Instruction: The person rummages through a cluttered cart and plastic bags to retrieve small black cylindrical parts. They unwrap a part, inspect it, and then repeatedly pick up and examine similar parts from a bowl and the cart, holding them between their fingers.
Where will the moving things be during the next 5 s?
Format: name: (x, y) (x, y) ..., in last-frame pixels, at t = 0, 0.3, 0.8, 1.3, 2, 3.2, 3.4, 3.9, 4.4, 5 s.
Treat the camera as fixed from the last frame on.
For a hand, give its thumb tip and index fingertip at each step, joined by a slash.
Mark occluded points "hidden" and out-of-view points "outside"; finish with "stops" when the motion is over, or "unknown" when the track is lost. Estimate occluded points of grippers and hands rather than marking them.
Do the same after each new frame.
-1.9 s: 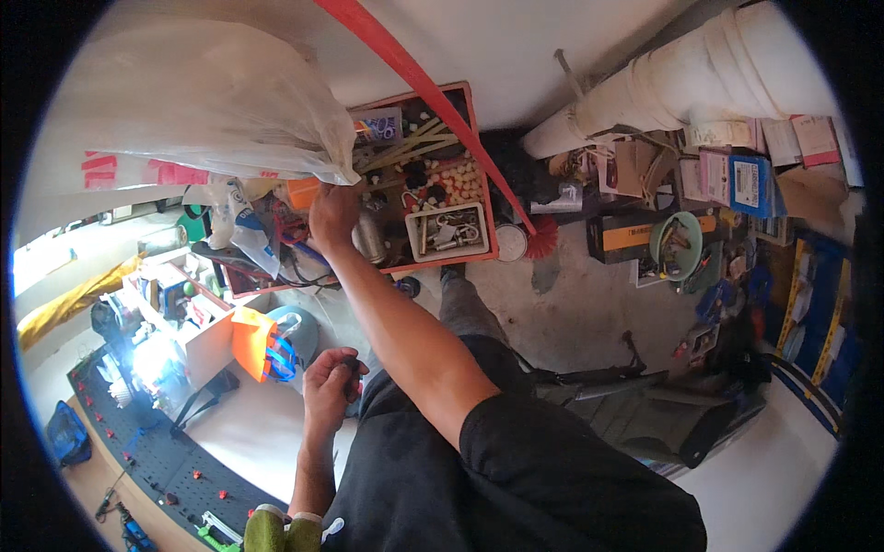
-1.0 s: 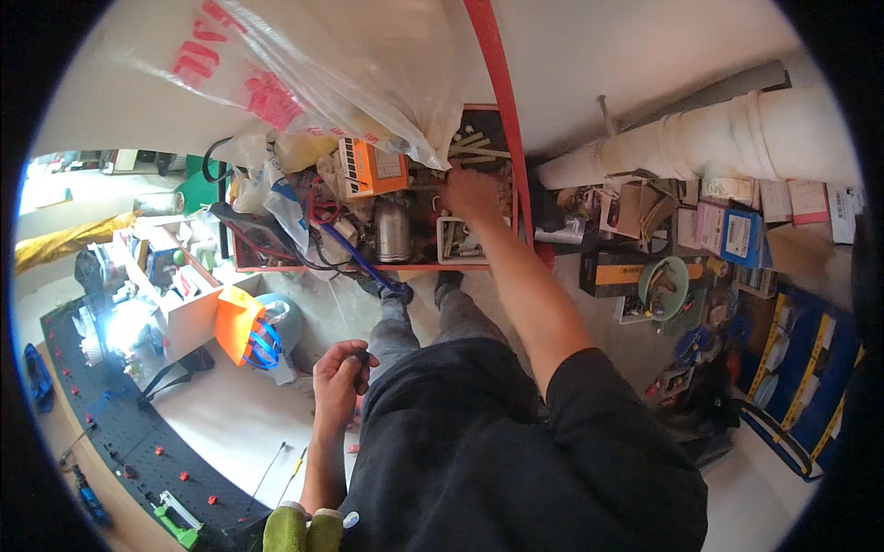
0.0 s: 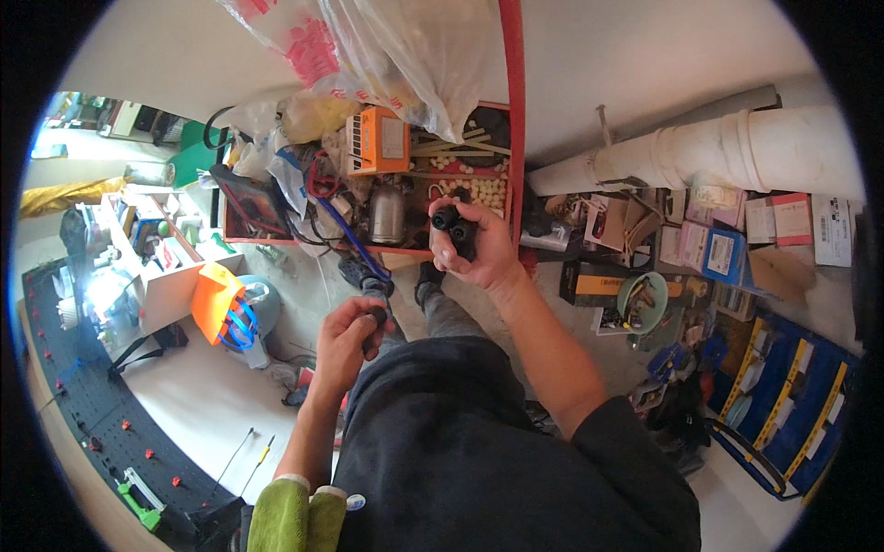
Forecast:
small black cylindrical connector: (376, 319) (380, 316) (382, 314) (382, 310) (381, 300) (437, 186) (450, 183) (445, 188) (439, 195) (354, 283)
bunch of black plastic fittings: (456, 229) (456, 233) (446, 231) (451, 221) (443, 211) (485, 184) (496, 183) (520, 187) (508, 201) (376, 251)
left hand: (370, 317)/(382, 306) (375, 313)/(385, 301) (375, 310)/(388, 298) (376, 307)/(388, 295) (376, 295)/(387, 283) (445, 190)/(447, 191) (453, 183)/(453, 179) (466, 177)/(463, 179) (431, 177)/(455, 183) (386, 285)/(363, 253)
right hand: (465, 202)/(435, 208) (463, 206)/(433, 212) (459, 202)/(424, 220) (469, 196)/(429, 200) (458, 184)/(429, 186) (496, 172)/(480, 165) (509, 171)/(487, 170) (534, 174)/(510, 172) (522, 186)/(498, 186) (387, 225)/(373, 230)

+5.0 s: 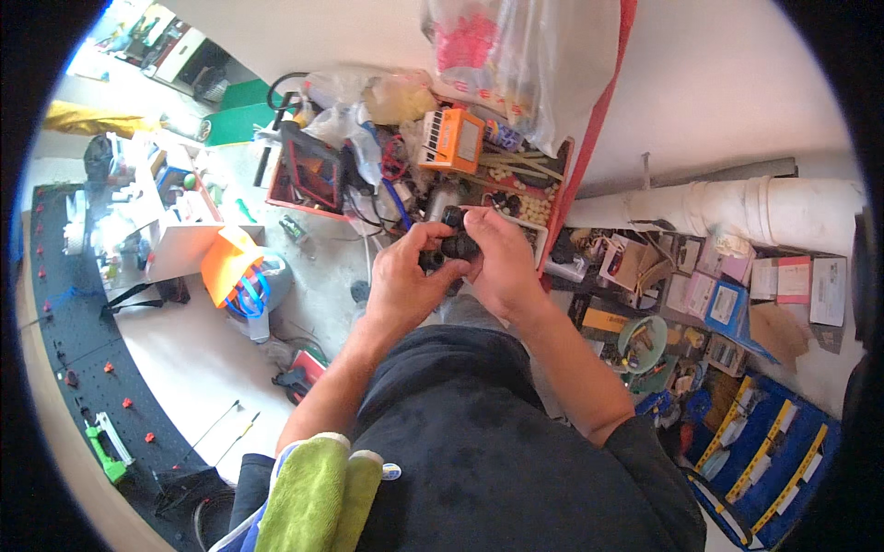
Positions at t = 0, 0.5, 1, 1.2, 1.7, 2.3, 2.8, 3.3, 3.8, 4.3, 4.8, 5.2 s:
small black cylindrical connector: (431, 259) (274, 343) (220, 369) (212, 364) (203, 365) (206, 371) (206, 374) (209, 375) (211, 375) (211, 382) (217, 378) (225, 370)
bunch of black plastic fittings: (459, 235) (336, 320) (232, 367) (224, 355) (219, 357) (205, 368) (210, 370) (210, 373) (216, 376) stops
left hand: (461, 267)/(446, 233) (298, 351)/(299, 328) (222, 375)/(239, 364) (213, 375)/(222, 352) (197, 374)/(206, 351) (192, 369)/(210, 361) (193, 368)/(210, 365) (196, 369)/(213, 364) (215, 379)/(222, 369) (204, 371)/(228, 387) (205, 368)/(226, 384) (211, 358)/(231, 378)
right hand: (475, 213)/(459, 215) (336, 297)/(326, 293) (226, 382)/(225, 351) (220, 364)/(221, 341) (223, 373)/(210, 342) (213, 381)/(193, 361) (214, 384)/(199, 360) (217, 385)/(196, 364) (215, 388)/(211, 368) (205, 389)/(208, 376) (214, 375)/(221, 366) (219, 380)/(212, 365)

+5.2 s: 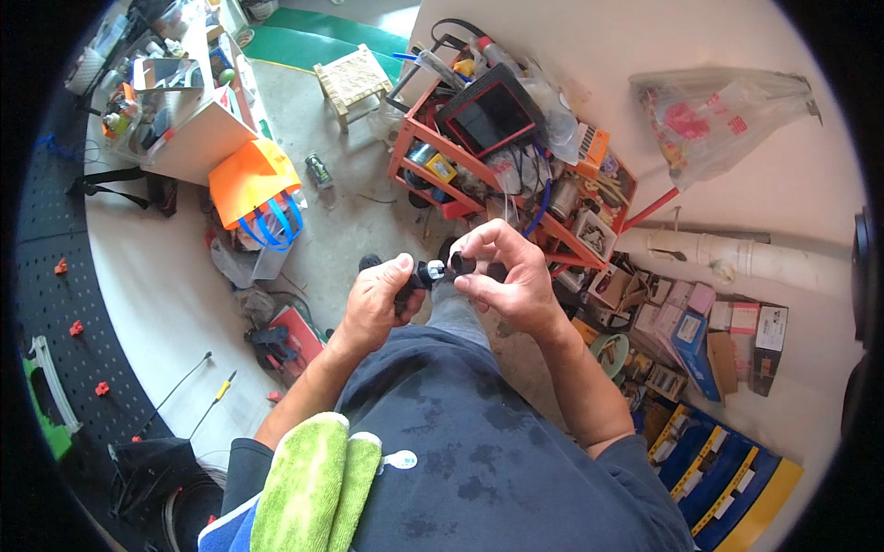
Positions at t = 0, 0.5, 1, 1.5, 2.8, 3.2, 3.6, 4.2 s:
small black cylindrical connector: (420, 276) (428, 277) (434, 278) (440, 285) (439, 284) (427, 283) (429, 283) (420, 278)
bunch of black plastic fittings: (478, 268) (484, 279) (484, 277) (489, 283) (481, 289) (481, 301) stops
left hand: (402, 255)/(417, 290) (412, 257)/(427, 289) (420, 259)/(436, 287) (456, 307)/(443, 270) (427, 288)/(445, 297) (397, 269)/(441, 297) (407, 281)/(437, 296) (422, 292)/(413, 286)
right hand: (459, 281)/(466, 256) (453, 288)/(445, 260) (453, 287)/(454, 265) (461, 284)/(458, 270) (441, 303)/(453, 268) (468, 274)/(455, 260) (467, 250)/(454, 261) (478, 260)/(439, 250)

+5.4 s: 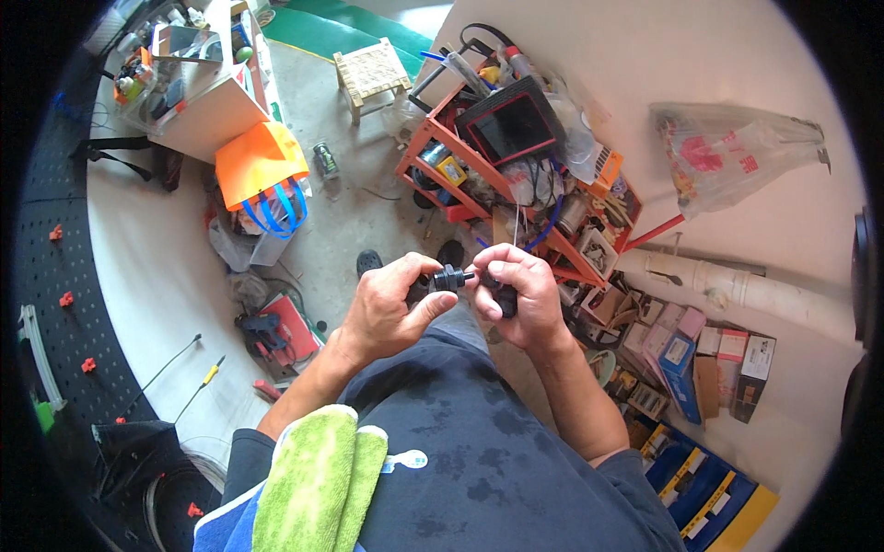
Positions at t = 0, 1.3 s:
left hand: (454, 299)/(438, 270) (422, 269)/(440, 254)
right hand: (498, 265)/(480, 262) (487, 263)/(463, 255)

